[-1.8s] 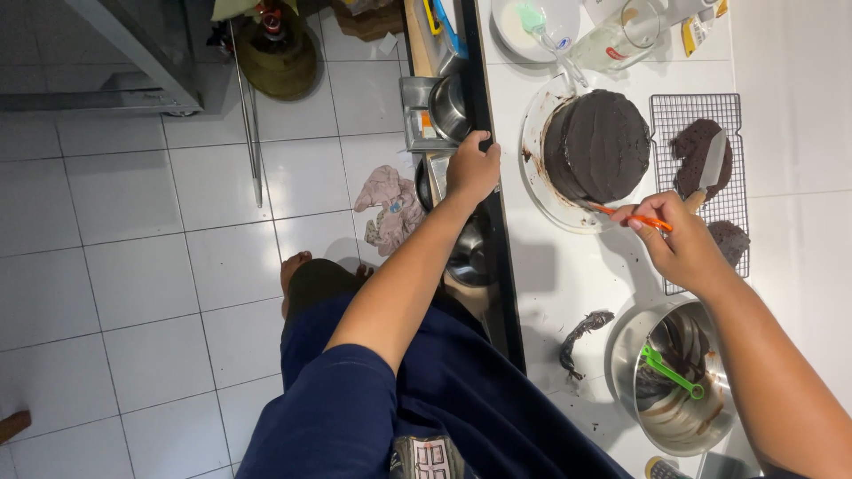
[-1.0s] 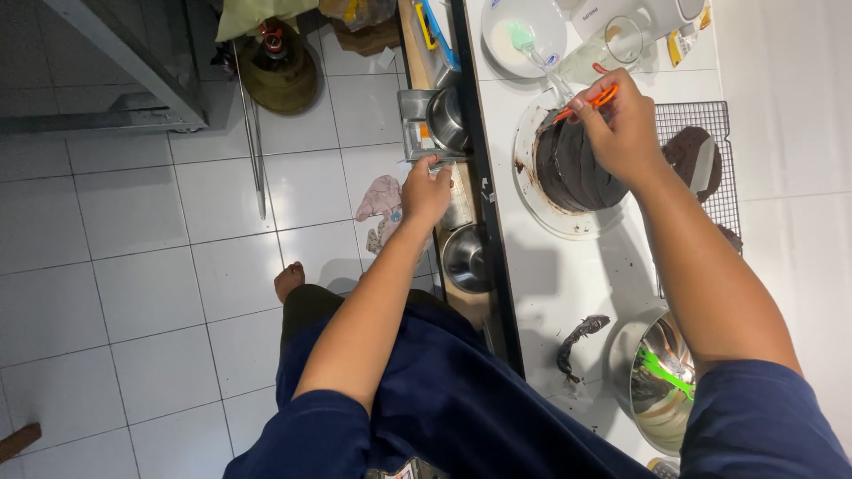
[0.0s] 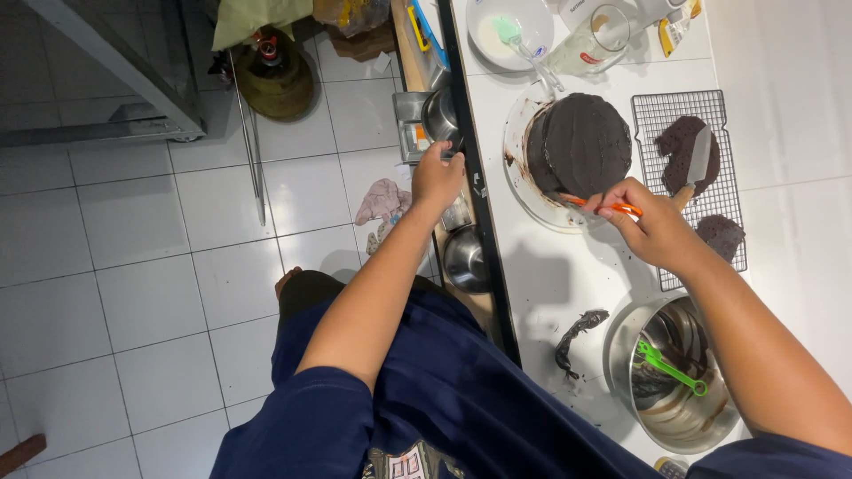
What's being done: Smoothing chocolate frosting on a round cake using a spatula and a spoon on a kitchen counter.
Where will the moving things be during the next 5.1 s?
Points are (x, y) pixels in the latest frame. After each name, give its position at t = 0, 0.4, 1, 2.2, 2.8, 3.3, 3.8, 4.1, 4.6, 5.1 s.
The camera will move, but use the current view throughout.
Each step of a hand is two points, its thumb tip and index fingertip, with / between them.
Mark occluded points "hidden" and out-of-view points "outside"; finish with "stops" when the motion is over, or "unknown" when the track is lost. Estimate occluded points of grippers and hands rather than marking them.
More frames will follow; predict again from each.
orange spatula: (599, 205) (648, 216) (790, 363) (581, 137) (604, 203) (660, 234) (502, 300) (397, 266) (247, 230) (197, 198)
green spatula: (667, 367) (667, 367) (667, 367) (667, 367) (667, 367) (667, 367) (667, 367) (667, 367) (667, 367) (650, 352)
left hand: (460, 157)/(452, 147) (477, 169)/(470, 160) (522, 195)/(494, 162) (448, 158)/(442, 149) (453, 160)/(445, 151) (457, 166)/(443, 159) (507, 288)/(507, 317) (397, 270)/(397, 297) (242, 241)/(260, 261) (244, 203)/(270, 254)
right hand: (601, 210)/(610, 208) (660, 225)/(664, 220) (831, 393)/(847, 407) (583, 131)/(584, 125) (607, 205)/(613, 197) (663, 243)/(665, 235) (477, 353)/(480, 333) (557, 348)/(599, 357) (650, 438)/(673, 414) (678, 360)/(672, 359)

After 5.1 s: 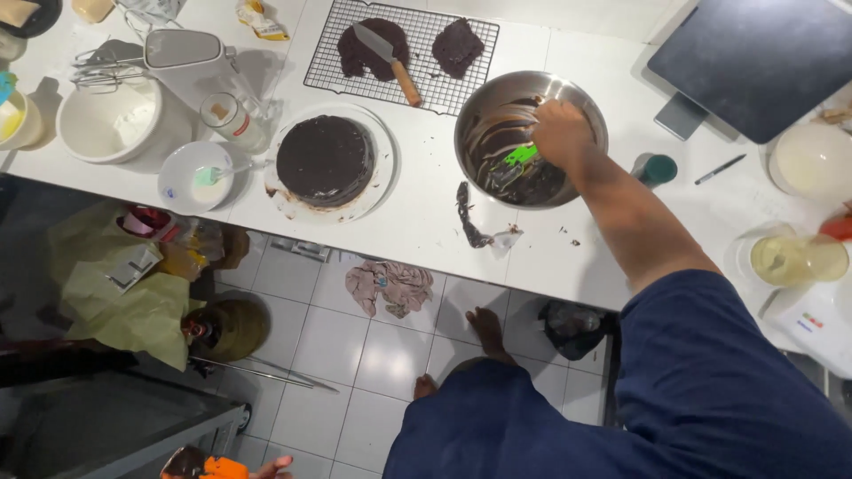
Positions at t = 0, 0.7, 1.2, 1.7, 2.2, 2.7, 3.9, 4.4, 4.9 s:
orange spatula: (220, 468) (429, 195) (444, 177) (451, 187) (506, 160) (490, 167) (390, 133) (363, 141) (363, 121)
green spatula: (530, 150) (545, 101) (505, 135) (550, 111) (537, 131) (532, 128) (526, 146) stops
left hand: (247, 434)/(295, 432) (456, 198)/(447, 209) (474, 177)/(459, 192) (458, 203)/(465, 196) (512, 175)/(527, 170) (495, 176)/(511, 177) (327, 344)/(340, 330) (233, 409)/(244, 392) (226, 411)/(238, 393)
right hand: (542, 132)/(544, 134) (563, 100)/(572, 109) (524, 137)/(527, 141) (551, 118)/(546, 112) (562, 130)/(551, 105) (562, 131)/(554, 117) (399, 125)/(394, 105) (361, 134)/(360, 124) (364, 107)/(355, 99)

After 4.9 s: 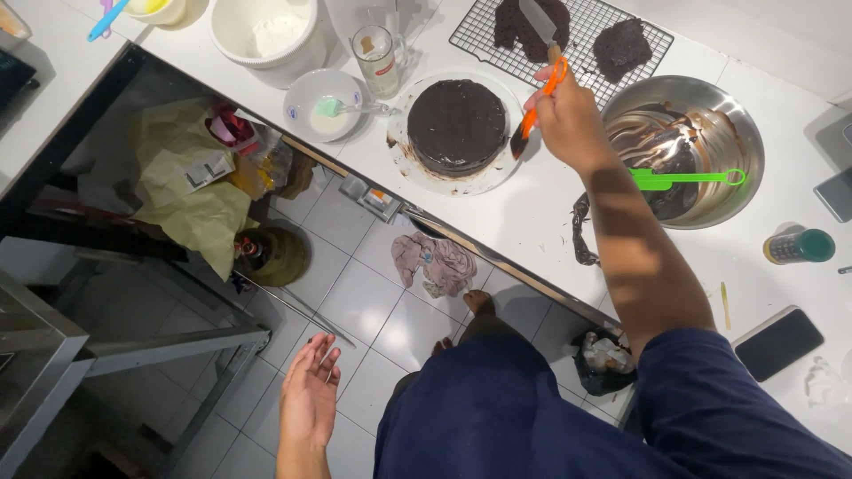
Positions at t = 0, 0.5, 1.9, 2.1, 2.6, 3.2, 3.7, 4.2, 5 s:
orange spatula: (537, 108) (517, 113) (398, 144) (437, 147) (530, 98) (512, 127) (460, 150) (409, 142) (520, 141)
left hand: (311, 351)/(321, 336) (294, 355)/(305, 341) (239, 402)/(259, 389) (244, 399)/(262, 386) (263, 368)/(280, 358) (257, 388)/(273, 375) (226, 421)/(247, 409) (216, 439)/(237, 426) (290, 387)/(299, 371)
right hand: (546, 94)/(536, 82) (522, 106)/(515, 108) (396, 153)/(410, 156) (433, 141)/(435, 134) (531, 94)/(523, 98) (507, 132)/(502, 134) (463, 158)/(465, 156) (418, 155)/(424, 149) (521, 142)/(527, 131)

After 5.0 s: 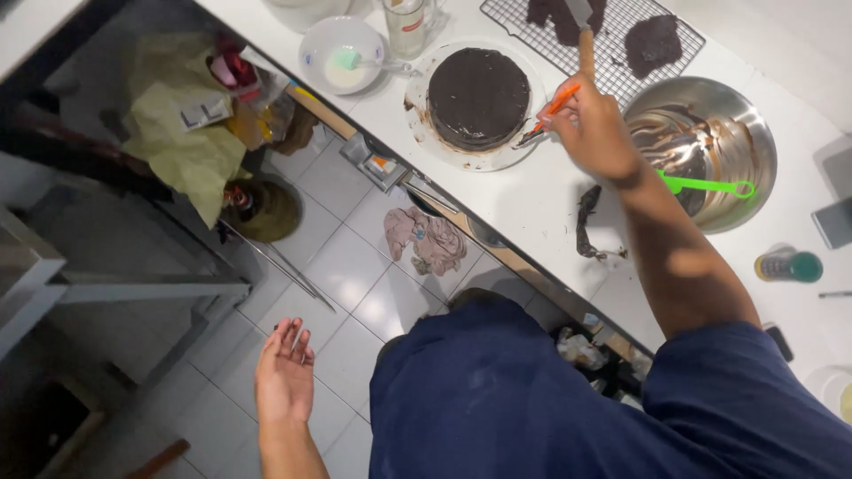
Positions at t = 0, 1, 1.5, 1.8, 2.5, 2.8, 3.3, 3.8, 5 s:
orange spatula: (549, 113) (482, 121) (425, 85) (478, 96) (515, 97) (532, 106) (479, 116) (438, 89) (432, 66)
left hand: (276, 336)/(286, 322) (344, 438)/(345, 422) (351, 456)/(350, 440) (349, 448)/(349, 434) (355, 439)/(355, 426) (356, 437)/(355, 423) (369, 457)/(366, 443) (375, 465)/(373, 451) (377, 441)/(375, 427)
right hand: (549, 114)/(558, 104) (479, 125)/(492, 115) (419, 74)/(420, 53) (472, 81)/(477, 66) (510, 100)/(518, 92) (529, 110)/(533, 100) (480, 120)/(481, 121) (432, 75)/(432, 69) (423, 54)/(428, 45)

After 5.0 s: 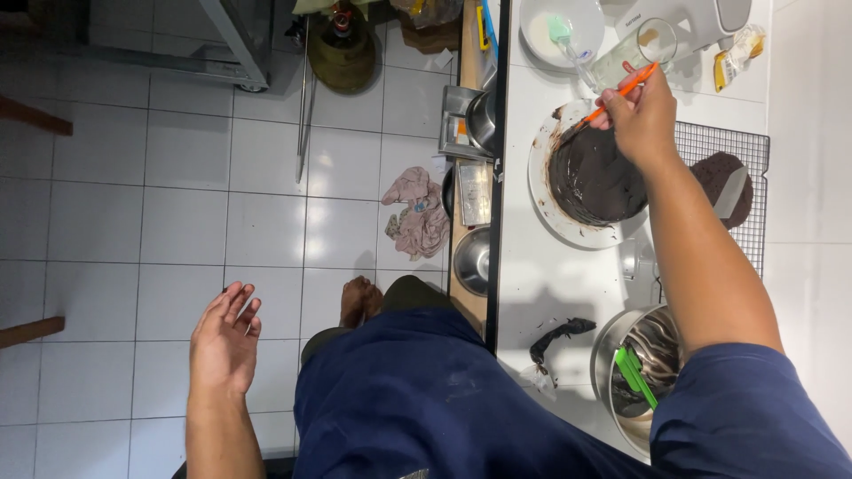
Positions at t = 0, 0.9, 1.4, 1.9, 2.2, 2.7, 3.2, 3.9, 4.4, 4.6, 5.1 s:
orange spatula: (606, 106) (770, 114) (775, 310) (625, 235) (605, 255) (556, 258) (564, 257) (544, 260) (667, 352) (674, 404) (547, 309)
chocolate cake on white plate: (598, 173) (598, 173) (598, 173) (592, 170) (600, 168) (602, 165) (595, 165) (576, 171) stops
left hand: (227, 298)/(238, 287) (236, 277)/(247, 265) (519, 190)/(506, 169) (520, 185)/(511, 149) (522, 147)/(531, 115) (538, 117)/(539, 103) (526, 137)/(526, 122) (511, 135)/(513, 131) (491, 195)/(493, 190) (528, 279)/(527, 294) (550, 306)/(541, 312)
right hand: (611, 91)/(624, 89) (807, 98)/(826, 112) (828, 300)/(808, 300) (650, 214)/(647, 223) (630, 230)/(633, 244) (582, 242)/(583, 254) (576, 244)/(590, 256) (549, 245)/(565, 255) (687, 375)/(684, 355) (664, 407)/(651, 395) (642, 426)/(691, 429)

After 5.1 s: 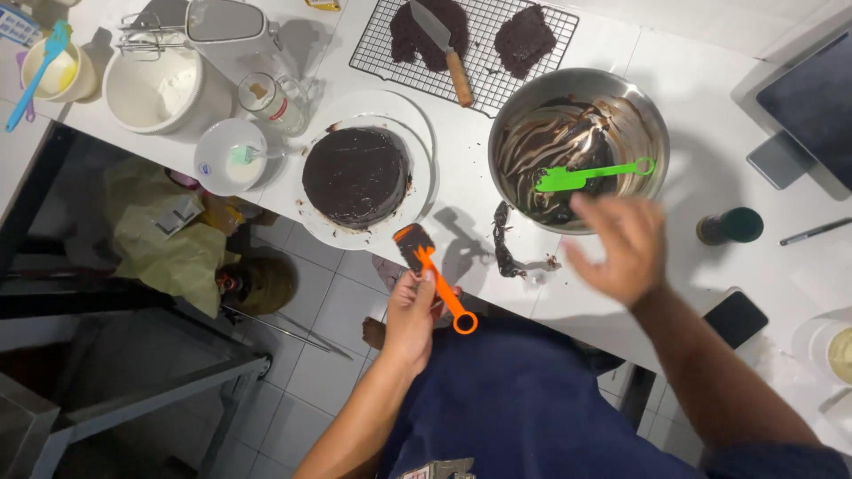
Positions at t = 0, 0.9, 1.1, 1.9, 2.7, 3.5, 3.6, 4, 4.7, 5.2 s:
orange spatula: (434, 275) (412, 279) (407, 276) (422, 268) (517, 219) (488, 234) (490, 239) (495, 219) (415, 118) (406, 133)
green spatula: (591, 174) (611, 120) (620, 120) (576, 188) (597, 185) (613, 179) stops
left hand: (429, 274)/(437, 279) (414, 289)/(411, 292) (410, 285)/(405, 292) (426, 283)/(421, 280) (521, 241)/(524, 230) (496, 241)/(501, 236) (497, 239)/(503, 236) (486, 237)/(503, 234) (348, 296)/(341, 293) (311, 320)/(308, 317)
right hand: (560, 241)/(574, 200) (637, 119)/(624, 110) (652, 116)/(651, 136) (591, 179)/(591, 188) (610, 194)/(607, 193) (560, 256)/(568, 219) (519, 292)/(539, 245) (517, 233)/(510, 226) (413, 99)/(417, 96) (404, 114)/(403, 109)

